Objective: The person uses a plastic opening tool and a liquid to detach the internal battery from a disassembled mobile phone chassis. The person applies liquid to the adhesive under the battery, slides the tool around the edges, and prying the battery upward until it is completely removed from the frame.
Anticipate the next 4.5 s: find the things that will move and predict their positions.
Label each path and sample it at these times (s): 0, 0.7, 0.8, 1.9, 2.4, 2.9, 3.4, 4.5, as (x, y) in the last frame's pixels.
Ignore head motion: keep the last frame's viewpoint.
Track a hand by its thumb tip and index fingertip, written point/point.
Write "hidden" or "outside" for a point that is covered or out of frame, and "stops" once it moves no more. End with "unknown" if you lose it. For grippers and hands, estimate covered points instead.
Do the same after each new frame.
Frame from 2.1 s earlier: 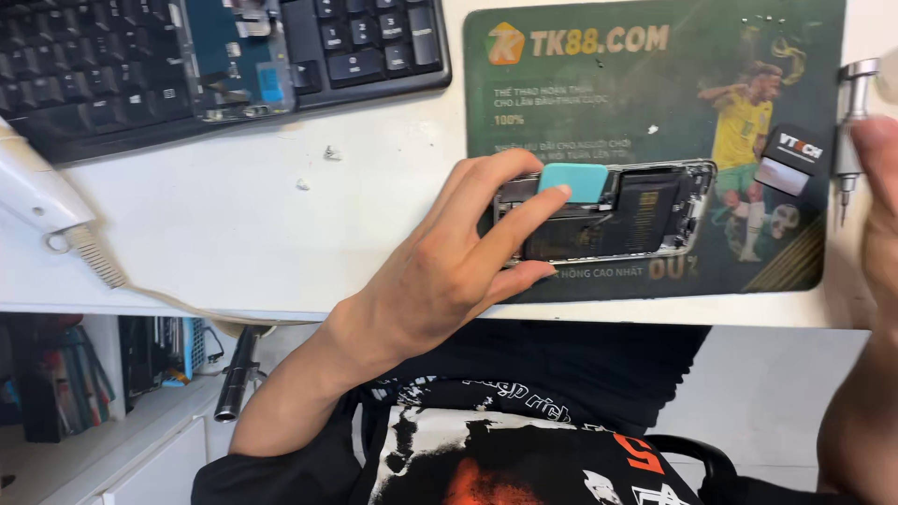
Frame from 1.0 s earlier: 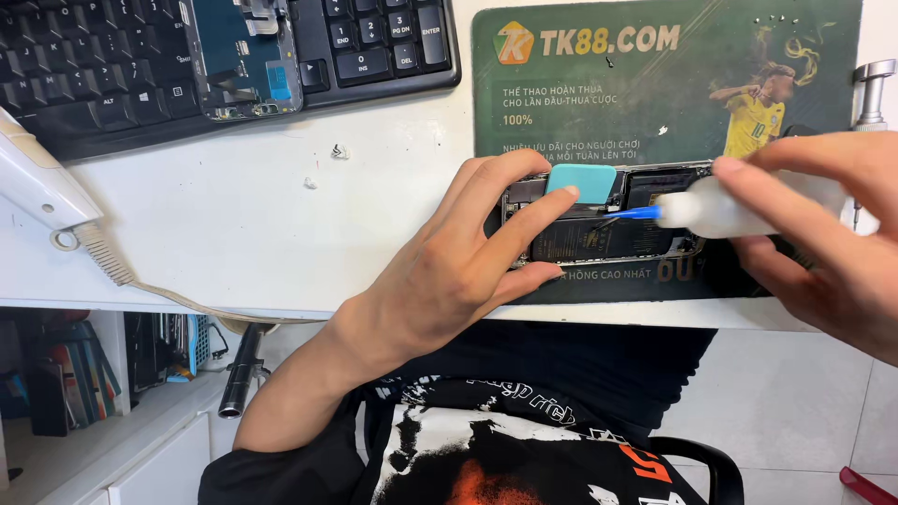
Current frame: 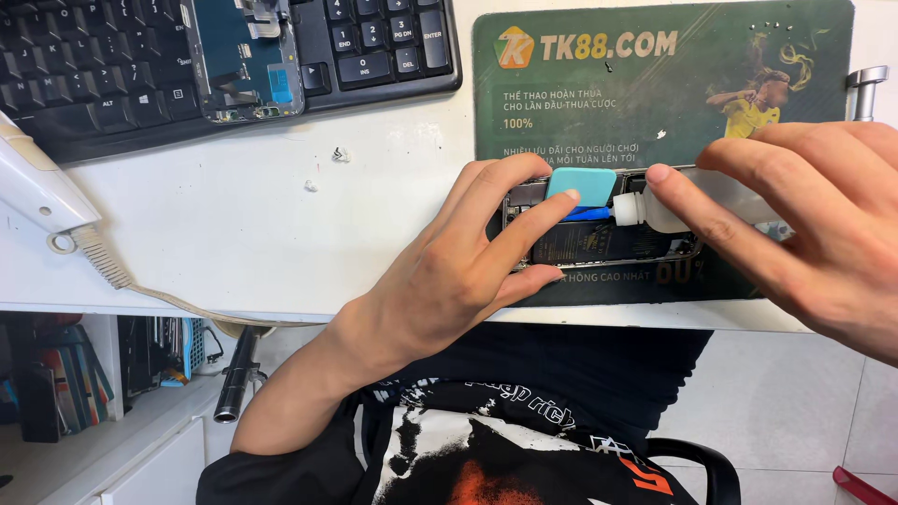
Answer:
teal pry tool: (582, 187) (582, 187) (582, 188) (582, 193) (572, 203) (571, 192) (570, 191) (563, 215)
white squeeze bottle with blue nozzle: (709, 203) (868, 118) (857, 99) hidden (629, 3) (629, 3) (629, 3) hidden
left hand: (559, 278)/(564, 199) (562, 271)/(563, 200) (561, 272)/(562, 200) (558, 274)/(560, 205) (555, 277)/(523, 212) (556, 281)/(521, 221) (555, 276)/(520, 235) (555, 281)/(523, 199)
right hand: (719, 195)/(651, 170) (800, 158)/(833, 77) (799, 138)/(830, 54) (647, 145)/(654, 109) (592, 203)/(589, 194) (583, 199)/(556, 144) (573, 189)/(552, 162) (577, 212)/(576, 207)

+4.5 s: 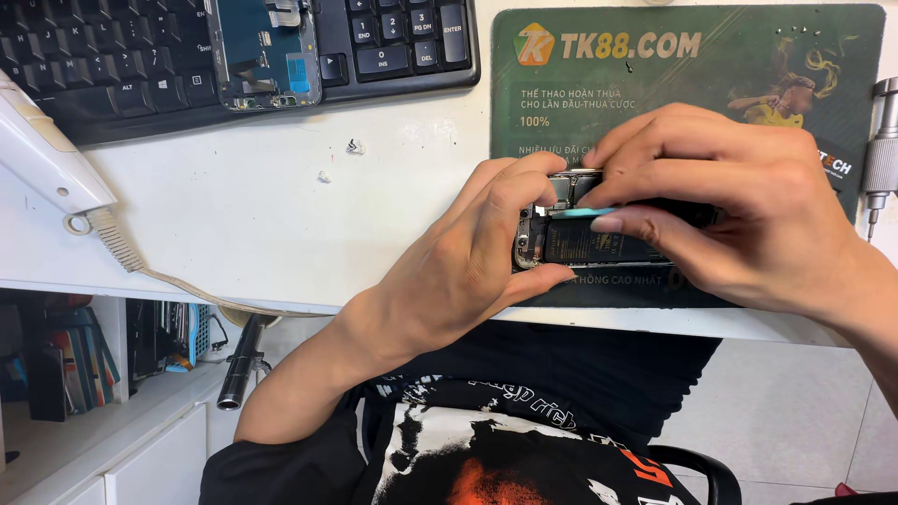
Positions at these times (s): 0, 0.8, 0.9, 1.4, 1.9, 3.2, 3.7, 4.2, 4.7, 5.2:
opened phone chassis with battery: (620, 220) (619, 220) (621, 221) (623, 219) (622, 217) (638, 227) (634, 228) (624, 219) stops
teal pry tool: (582, 213) (583, 189) (585, 191) (581, 186) (581, 184) (604, 205) (596, 192) (588, 195) (582, 194) (578, 193)
left hand: (570, 280)/(544, 196) (572, 280)/(550, 204) (571, 279)/(549, 201) (571, 276)/(562, 175) (571, 276)/(565, 174) (580, 248)/(582, 205) (580, 248)/(579, 192) (572, 268)/(556, 189) (567, 266)/(552, 192) (566, 260)/(548, 195)
right hand: (598, 210)/(596, 205) (578, 194)/(567, 142) (575, 194)/(561, 144) (572, 179)/(563, 192) (605, 182)/(594, 151) (684, 253)/(718, 177) (603, 211)/(598, 154) (598, 193)/(606, 184) (592, 196)/(577, 185) (587, 192)/(566, 184)

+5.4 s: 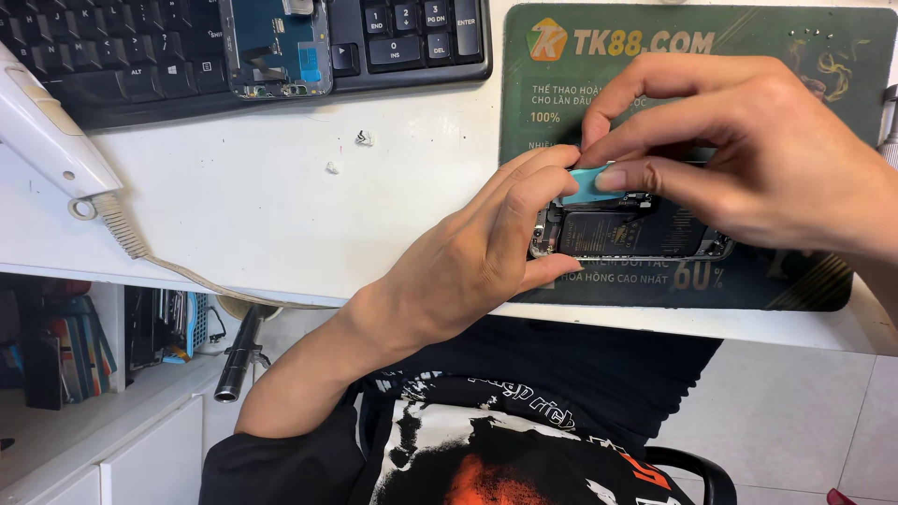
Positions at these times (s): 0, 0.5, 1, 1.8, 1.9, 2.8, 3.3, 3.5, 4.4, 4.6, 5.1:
opened phone chassis with battery: (633, 212) (630, 212) (631, 210) (624, 223) (613, 218) (628, 215) (621, 237) (588, 223) (586, 192) (591, 188) (598, 189)
teal pry tool: (592, 185) (593, 188) (597, 188) (795, 196) (789, 234) (719, 289) (703, 280) (693, 272) (698, 221) (697, 218) (702, 213)
left hand: (575, 258)/(564, 184) (576, 259)/(562, 182) (578, 264)/(561, 191) (581, 278)/(562, 182) (572, 285)/(556, 183) (621, 294)/(582, 245) (614, 290)/(623, 204) (566, 223)/(655, 204) (498, 203)/(632, 143) (501, 198)/(657, 158) (506, 183)/(662, 154)
right hand: (598, 177)/(578, 174) (603, 182)/(596, 178) (605, 179)/(594, 179) (799, 203)/(802, 171) (793, 239)/(807, 210) (719, 295)/(726, 281) (709, 271)/(714, 262) (708, 271)/(707, 264) (705, 214)/(724, 221) (705, 211)/(729, 220) (699, 216)/(729, 209)

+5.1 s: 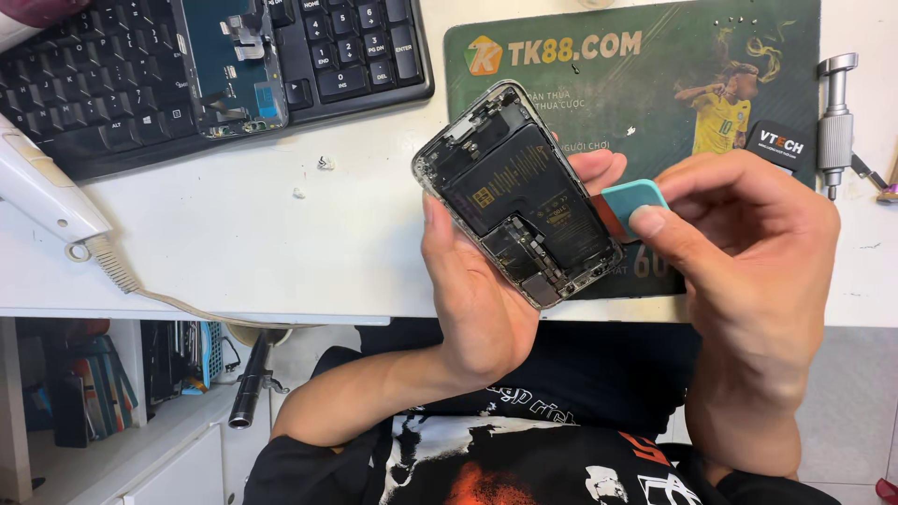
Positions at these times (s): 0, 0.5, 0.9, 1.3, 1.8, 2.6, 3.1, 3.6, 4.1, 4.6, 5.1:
opened phone chassis with battery: (519, 194) (513, 187) (518, 186) (526, 191) (530, 191) (533, 199) (528, 197) (525, 197) (541, 187) (539, 186) (539, 194)
teal pry tool: (631, 206) (617, 209) (629, 204) (634, 216) (634, 220) (636, 245) (629, 240) (625, 238) (643, 227) (633, 225) (634, 238)
left hand: (432, 196)/(576, 156) (436, 180)/(588, 161) (442, 174)/(595, 162) (446, 169)/(598, 164) (450, 167)/(606, 167) (448, 169)/(589, 176) (446, 169)/(583, 171) (442, 170)/(587, 178) (462, 167)/(602, 175) (460, 163)/(598, 171) (462, 162)/(588, 160)
right hand: (629, 209)/(655, 200) (609, 222)/(636, 210) (628, 219)/(630, 175) (626, 227)/(605, 194) (634, 227)/(619, 204) (632, 244)/(628, 215) (625, 244)/(616, 209) (623, 242)/(609, 203) (630, 237)/(656, 237) (621, 227)/(635, 235) (627, 239)/(613, 224)

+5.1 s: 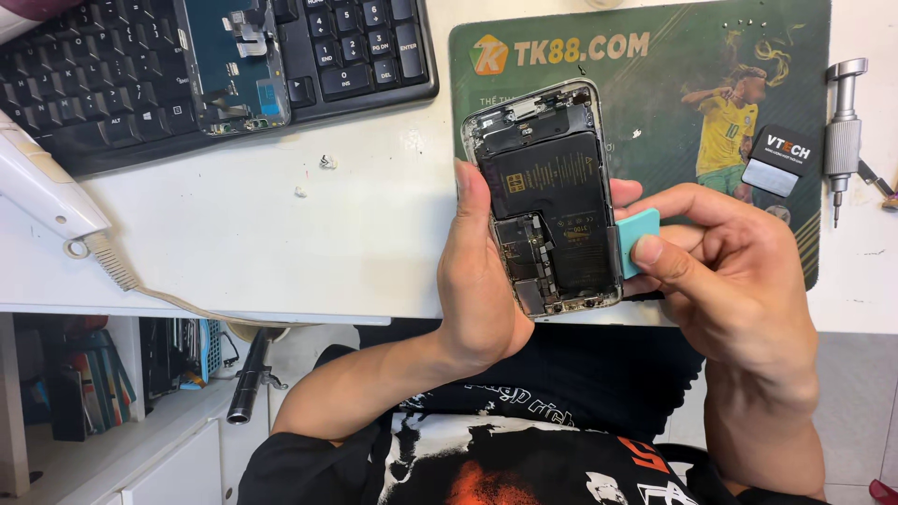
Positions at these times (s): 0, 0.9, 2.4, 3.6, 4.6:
opened phone chassis with battery: (543, 198) (536, 197) (552, 226) (552, 226) (571, 218)
teal pry tool: (637, 243) (634, 240) (609, 160) (601, 154) (615, 154)
white squeeze bottle with blue nozzle: (600, 3) (600, 3) (780, 82) (706, 170) (849, 120)
left hand: (466, 165)/(593, 164) (516, 179)/(598, 181) (599, 144)/(495, 166) (601, 145)/(492, 172) (594, 256)/(558, 169)
right hand: (630, 244)/(616, 228) (643, 242)/(617, 208) (734, 114)/(768, 28) (693, 154)/(673, 144) (783, 154)/(829, 69)

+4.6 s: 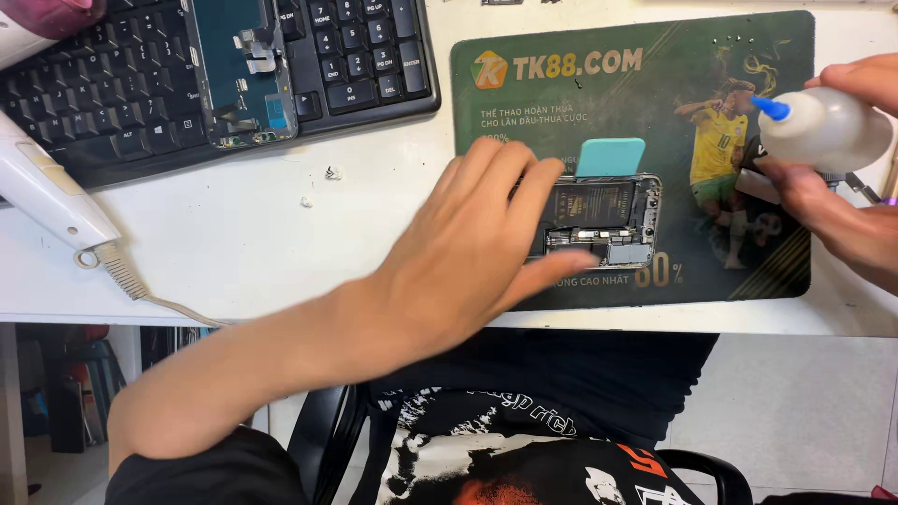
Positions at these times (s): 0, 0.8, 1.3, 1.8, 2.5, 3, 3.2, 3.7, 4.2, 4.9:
teal pry tool: (610, 159) (610, 159) (610, 159) (610, 159) (622, 172) (554, 185) (547, 185) (541, 201) (549, 187) (557, 159)
white squeeze bottle with blue nozzle: (828, 129) (857, 91) (724, 49) (579, 2) stops
left hand: (587, 261)/(551, 177) (154, 159)/(134, 181) (555, 313)/(525, 172) (544, 286)/(550, 156) (553, 281)/(535, 149) (551, 276)/(505, 148) (548, 276)/(508, 153) (548, 278)/(508, 158) (548, 274)/(513, 165) (562, 270)/(527, 178)
right hand: (769, 162)/(809, 81) (813, 126)/(840, 36) unknown

